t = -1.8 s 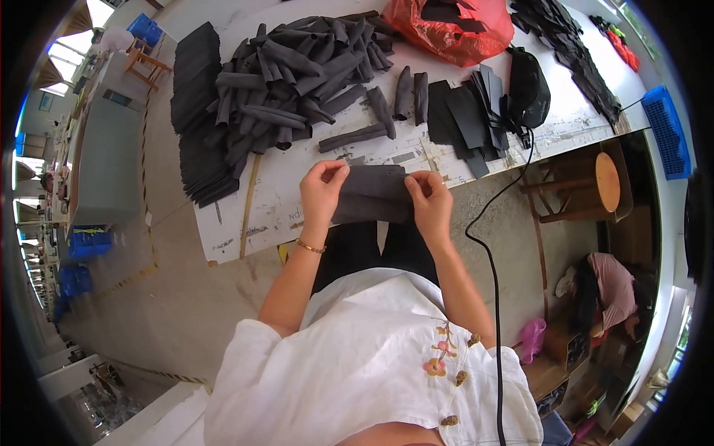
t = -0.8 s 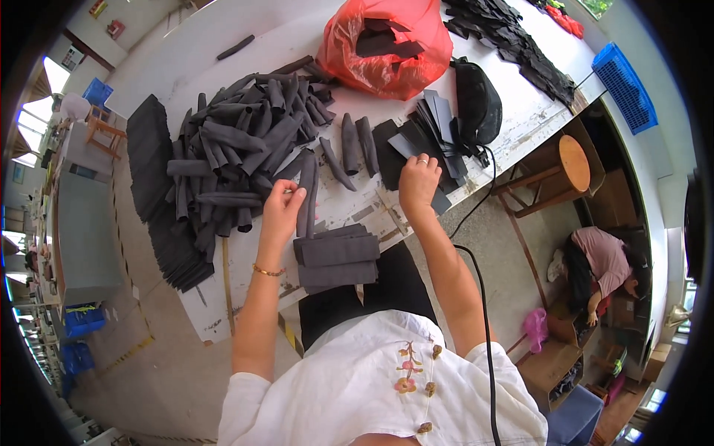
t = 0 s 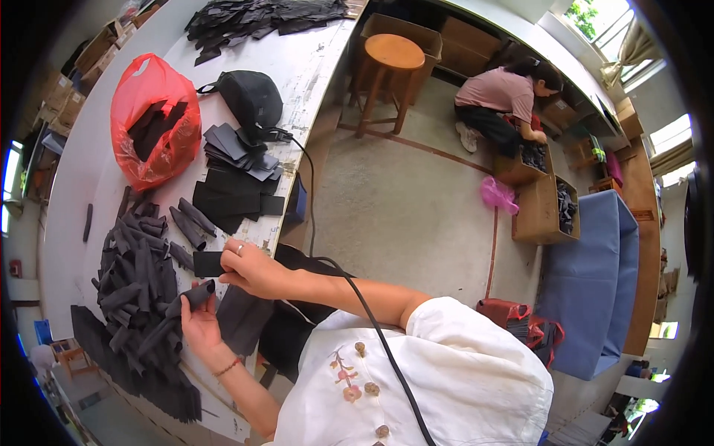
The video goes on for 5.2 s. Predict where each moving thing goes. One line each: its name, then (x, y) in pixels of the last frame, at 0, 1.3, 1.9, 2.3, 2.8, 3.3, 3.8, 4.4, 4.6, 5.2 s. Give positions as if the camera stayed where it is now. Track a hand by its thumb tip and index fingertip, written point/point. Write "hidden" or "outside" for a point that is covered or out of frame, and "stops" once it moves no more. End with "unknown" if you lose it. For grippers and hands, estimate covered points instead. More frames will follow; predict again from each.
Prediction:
gray fabric sleeve: (191, 299) (189, 302) (189, 299) (189, 300) (176, 325) (180, 324) (190, 313) (191, 312) (191, 312) (187, 318)
flat black insert strip: (212, 264) (217, 279) (214, 283) (215, 280) (218, 299) (208, 301) (213, 297) hidden hidden hidden
left hand: (179, 299)/(188, 287) (185, 299)/(178, 285) (191, 298)/(179, 279) (197, 298)/(176, 283) (182, 304)/(186, 290) (183, 306)/(186, 291) (172, 309)/(175, 293) (176, 312)/(177, 295) (177, 311)/(177, 295) (168, 317)/(168, 295)
right hand: (223, 281)/(229, 269) (230, 274)/(216, 274) (230, 275)/(211, 279) (225, 281)/(207, 280) (236, 299)/(215, 292) (225, 303)/(215, 298) (233, 295)/(226, 291) (221, 298)/(217, 294) (220, 298)/(215, 295) (210, 305)/(211, 299)

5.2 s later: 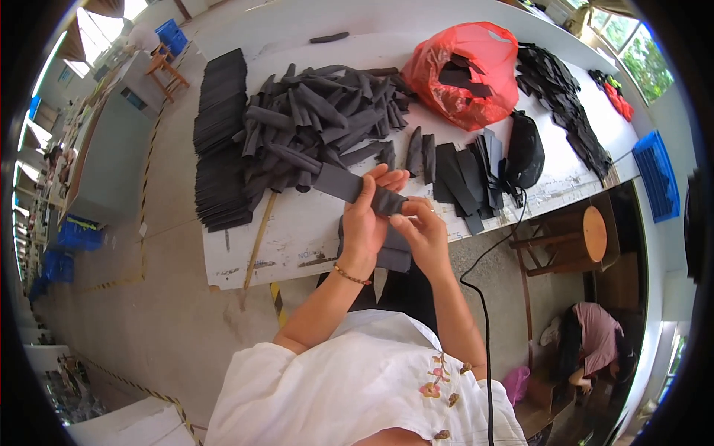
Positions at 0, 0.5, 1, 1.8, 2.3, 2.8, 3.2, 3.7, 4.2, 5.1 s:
gray fabric sleeve: (357, 190) (372, 194) (381, 199) (389, 212) (387, 210) (373, 250) (381, 234) stops
gray fabric sleeve: (387, 154) (387, 154) (387, 154) (387, 154) (387, 154) (387, 154) (387, 154) (387, 157) (397, 168) (374, 181)
flat black insert strip: hidden hidden hidden hidden hidden hidden hidden hidden (470, 191) (422, 227)
left hand: (367, 175)/(385, 167) (375, 179)/(395, 169) (355, 189)/(359, 188) (358, 196)/(364, 199) (368, 202)/(373, 211) (352, 240)/(349, 242) (345, 223)/(337, 220) (388, 163)/(381, 159) (384, 168)/(386, 161) (379, 179)/(377, 173)
right hand: (398, 214)/(402, 213) (417, 208)/(410, 212) (412, 226)/(419, 210) (419, 229)/(415, 224) (420, 224)/(417, 220) (406, 252)/(408, 246) (418, 241)/(427, 240) (451, 191)/(455, 185) (466, 197)/(468, 192) (422, 240)/(429, 220)

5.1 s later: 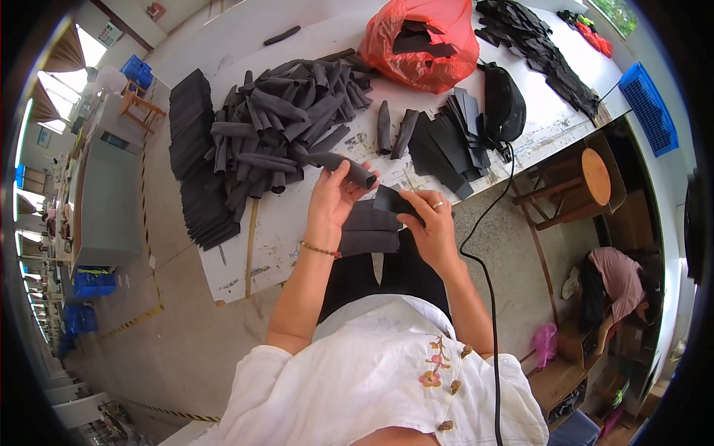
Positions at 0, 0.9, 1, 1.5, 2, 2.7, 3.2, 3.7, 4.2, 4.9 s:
gray fabric sleeve: (341, 167) (328, 178) (323, 171) (320, 175) (337, 181) (333, 183) (345, 172) (418, 168) (406, 164) (381, 172)
flat black insert strip: (399, 203) (386, 202) (380, 204) (378, 197) (389, 198) hidden hidden hidden hidden hidden
left hand: (348, 163)/(346, 158) (365, 176)/(360, 157) (363, 172)/(372, 165) (362, 173)/(377, 169) (340, 162)/(357, 154) (352, 172)/(368, 166) (332, 153)/(351, 147) (392, 128)/(403, 120) (356, 129)/(359, 128) (339, 157)/(351, 153)
right hand: (403, 216)/(404, 194) (383, 212)/(389, 185) (383, 219)/(390, 191) (384, 218)/(390, 204) (394, 212)/(397, 206) (383, 208)/(383, 202) (367, 202)/(370, 196) (419, 168)/(420, 176) (431, 167)/(435, 170) (426, 182)/(431, 178)

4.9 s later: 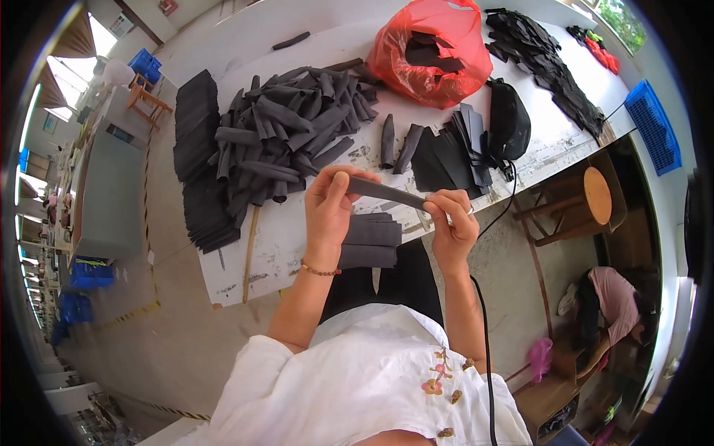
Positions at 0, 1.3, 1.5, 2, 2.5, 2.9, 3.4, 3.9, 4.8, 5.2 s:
gray fabric sleeve: (382, 192) (371, 235) stops
gray fabric sleeve: (387, 142) (387, 142) (386, 142) (344, 137) (339, 166) (351, 170) (352, 179) (315, 188) stops
flat black insert strip: hidden hidden hidden (437, 185) (396, 200) (392, 196) (397, 195) (381, 210) (367, 201) (367, 197)
left hand: (342, 174)/(354, 170) (391, 138)/(375, 139) (385, 142)/(375, 141) (345, 135)/(350, 141) (345, 159)/(355, 154) (353, 167)/(362, 157) (360, 179)/(363, 161) (359, 181)/(368, 169) (350, 180)/(356, 180) (328, 171)/(340, 162)
right hand: (426, 202)/(431, 199) (430, 185)/(440, 174) (425, 193)/(429, 188) (427, 190)/(437, 186) (397, 212)/(403, 190) (399, 207)/(400, 192) (398, 204)/(398, 186) (390, 227)/(390, 206) (377, 219)/(380, 210) (384, 218)/(384, 208)

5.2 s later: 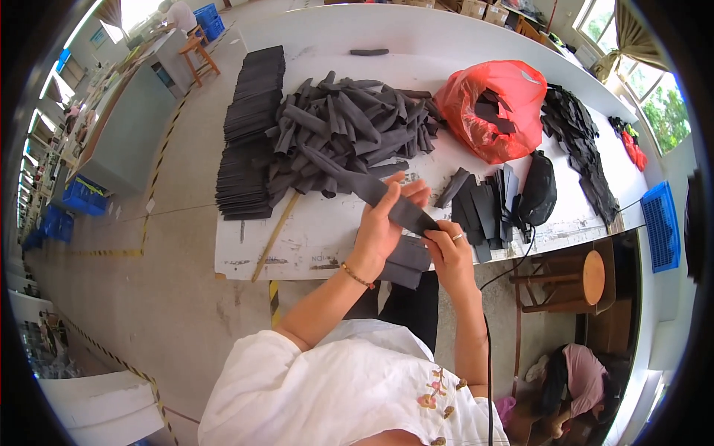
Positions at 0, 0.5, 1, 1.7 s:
gray fabric sleeve: (377, 194) (388, 198) (387, 197) (403, 212)
left hand: (395, 184)/(405, 180) (399, 189)/(416, 187) (399, 189)/(417, 187) (371, 188)/(378, 183)
right hand: (425, 242)/(430, 233) (423, 231)/(427, 226) (419, 233)/(423, 227) (438, 228)/(443, 226)

